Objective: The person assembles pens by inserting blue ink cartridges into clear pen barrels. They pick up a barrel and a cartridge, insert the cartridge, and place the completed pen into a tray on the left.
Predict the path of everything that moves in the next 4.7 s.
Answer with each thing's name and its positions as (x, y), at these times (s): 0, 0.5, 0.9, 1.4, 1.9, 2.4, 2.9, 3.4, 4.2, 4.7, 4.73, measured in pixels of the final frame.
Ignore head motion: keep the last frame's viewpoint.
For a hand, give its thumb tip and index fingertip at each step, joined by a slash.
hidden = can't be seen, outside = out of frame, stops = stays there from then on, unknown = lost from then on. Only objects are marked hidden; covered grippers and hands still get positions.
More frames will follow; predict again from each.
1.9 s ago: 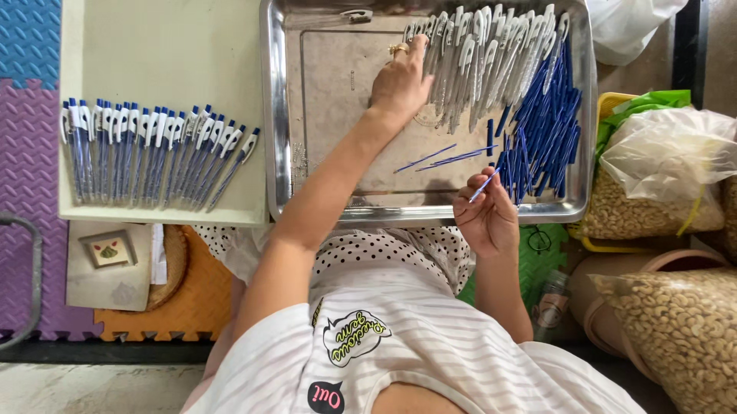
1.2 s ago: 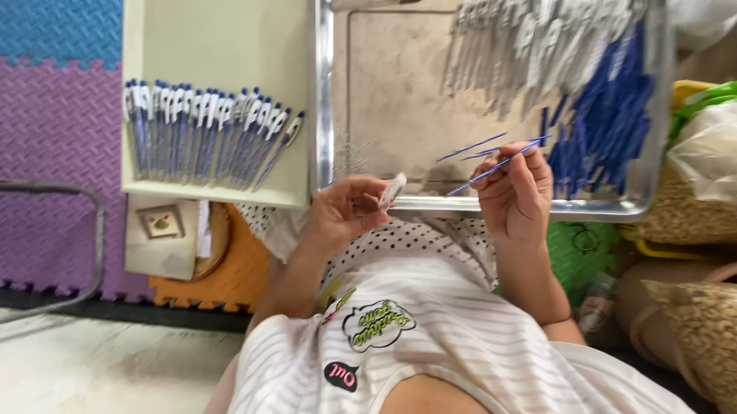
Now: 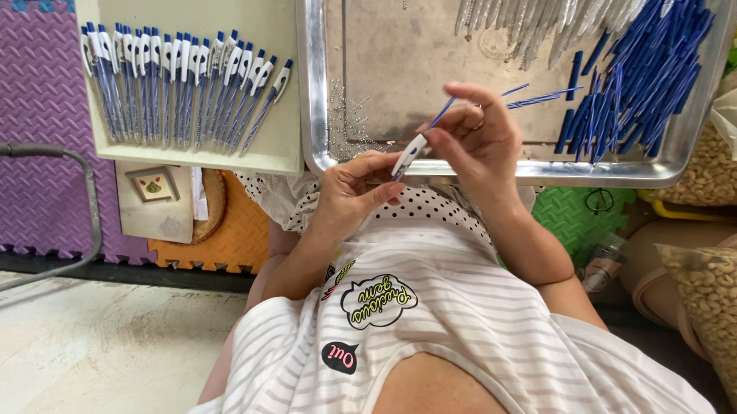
clear pen barrel with white clip: (405, 161) (393, 162) (369, 154) (376, 157) (416, 151) (409, 158) (427, 184) (438, 188) (442, 180) (444, 172) (444, 171)
blue pen plunger: hidden hidden hidden (637, 66) (476, 159) (470, 171) (504, 159) (498, 151) (480, 146) (486, 135) (484, 134)
left hand: (407, 188)/(405, 155) (398, 182)/(396, 157) (375, 173)/(372, 155) (382, 178)/(378, 157) (443, 172)/(443, 145) (438, 171)/(440, 157) (435, 194)/(453, 178) (442, 199)/(466, 181) (445, 196)/(472, 184) (443, 194)/(458, 202) (443, 194)/(451, 206)
right hand: (426, 136)/(451, 84) (417, 154)/(402, 133) (580, 74)/(589, 76) (628, 56)/(629, 56) (468, 163)/(469, 154) (484, 186)/(481, 167) (536, 162)/(533, 144) (501, 143)/(505, 134) (478, 161)/(471, 143) (487, 110)/(418, 161) (486, 110)/(418, 165)

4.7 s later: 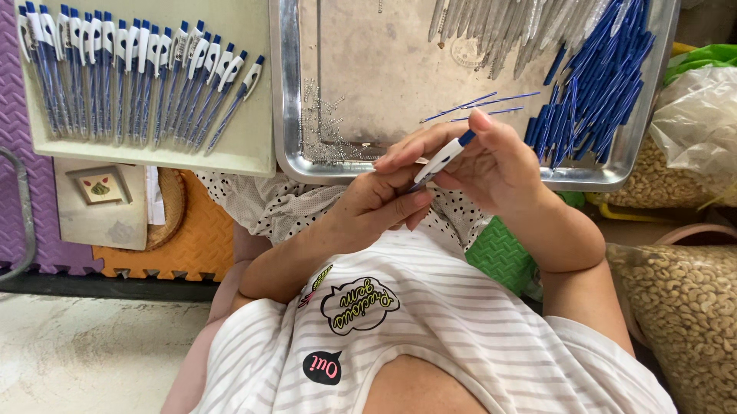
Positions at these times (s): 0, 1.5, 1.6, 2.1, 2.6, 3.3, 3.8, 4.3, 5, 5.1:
clear pen barrel with white clip: (426, 174) (423, 161) (425, 163) (420, 148) (423, 151) (420, 140) (168, 51) (154, 71) (148, 80) (148, 80)
blue pen plunger: (465, 138) (459, 132) (461, 135) (453, 108) (457, 114) (449, 104) (142, 11) (145, 17) (149, 22) (149, 22)
left hand: (425, 196)/(431, 208) (425, 176)/(424, 196) (425, 176)/(427, 195) (421, 165)/(437, 154) (427, 169)/(433, 186) (421, 160)/(438, 150) (198, 80)/(198, 59) (154, 73)/(132, 41) (370, 139)/(369, 130) (368, 141)/(365, 132)
right hand: (469, 115)/(401, 168) (478, 109)/(393, 154) (473, 116)/(395, 160) (393, 170)/(380, 120) (496, 106)/(380, 147) (388, 156)/(381, 114) (494, 128)/(487, 94) (547, 125)/(542, 113) (455, 106)/(444, 99) (450, 109)/(432, 100)

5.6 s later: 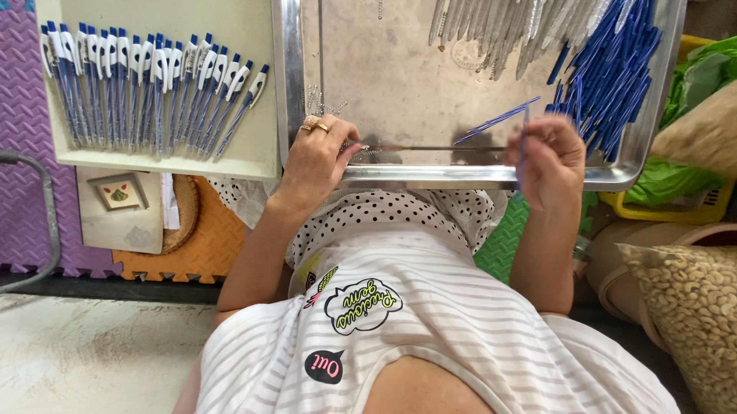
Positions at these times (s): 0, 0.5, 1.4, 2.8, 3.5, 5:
thin blue ink cartridge: (524, 144) (508, 129) (444, 149) (528, 148) (497, 142) hidden
small metal spring: (363, 147) (370, 149) (392, 155) (514, 156) (451, 159) hidden
clear pen barrel with white clip: hidden hidden hidden outside (399, 191) (399, 176)
left hand: (360, 147)/(355, 142) (376, 143)/(369, 140) (389, 158)/(388, 152) outside (395, 215)/(408, 173) (393, 194)/(396, 166)
right hand: (529, 141)/(532, 121) (490, 142)/(481, 136) (410, 159)/(405, 150) (547, 140)/(541, 134) (533, 134)/(518, 124) (406, 187)/(417, 141)

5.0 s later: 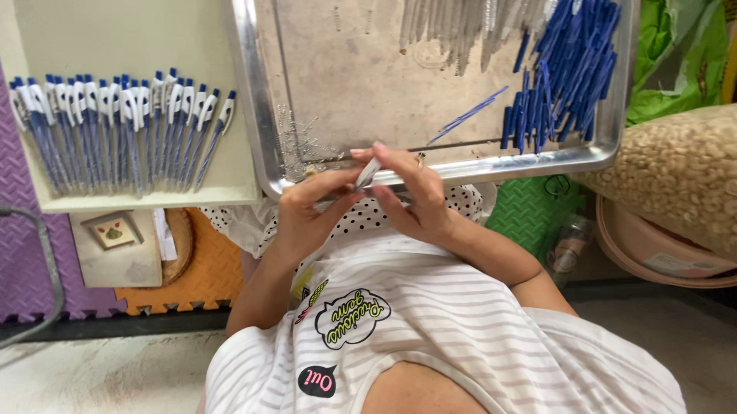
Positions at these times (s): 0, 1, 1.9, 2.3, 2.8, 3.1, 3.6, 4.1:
clear pen barrel with white clip: (365, 178) (303, 169) (362, 159) (359, 169) (370, 179) (369, 187) (385, 180) (389, 172)
blue pen plunger: (507, 128) (471, 118) (397, 179) (395, 180) (440, 142) (419, 149) (419, 138) (411, 131)
left hand: (365, 197)/(362, 169) (314, 184)/(298, 163) (374, 188)/(362, 153) (371, 191)/(359, 156) (384, 197)/(372, 166) (382, 197)/(375, 169) (388, 198)/(387, 169) (388, 193)/(390, 166)
right hand: (373, 188)/(374, 142) (467, 129)/(485, 121) (409, 182)/(407, 168) (406, 180)/(402, 167) (476, 135)/(460, 120) (449, 141)/(434, 130) (430, 136)/(423, 125) (417, 128)/(412, 124)

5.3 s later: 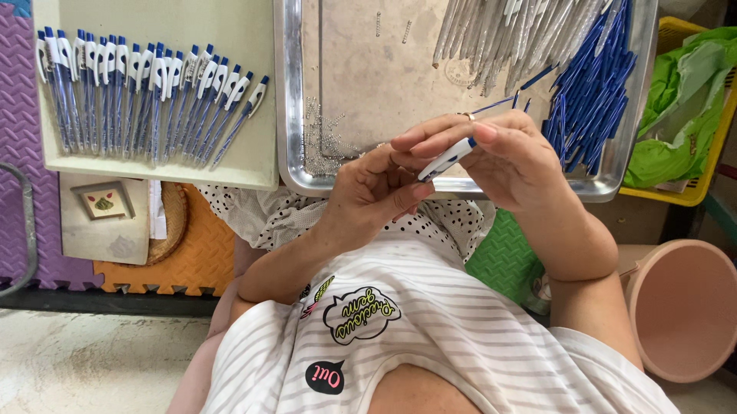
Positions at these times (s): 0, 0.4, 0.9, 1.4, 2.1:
blue pen plunger: (472, 141) (473, 136) (484, 135) (490, 127) (480, 125)
left hand: (428, 191)/(435, 157) (427, 190)/(430, 171) (434, 191)/(439, 166) (437, 188)/(442, 164) (428, 168)/(429, 146)
right hand: (476, 132)/(426, 152) (489, 122)/(445, 111) (489, 132)/(496, 122) (502, 146)/(494, 115) (418, 161)/(419, 116)

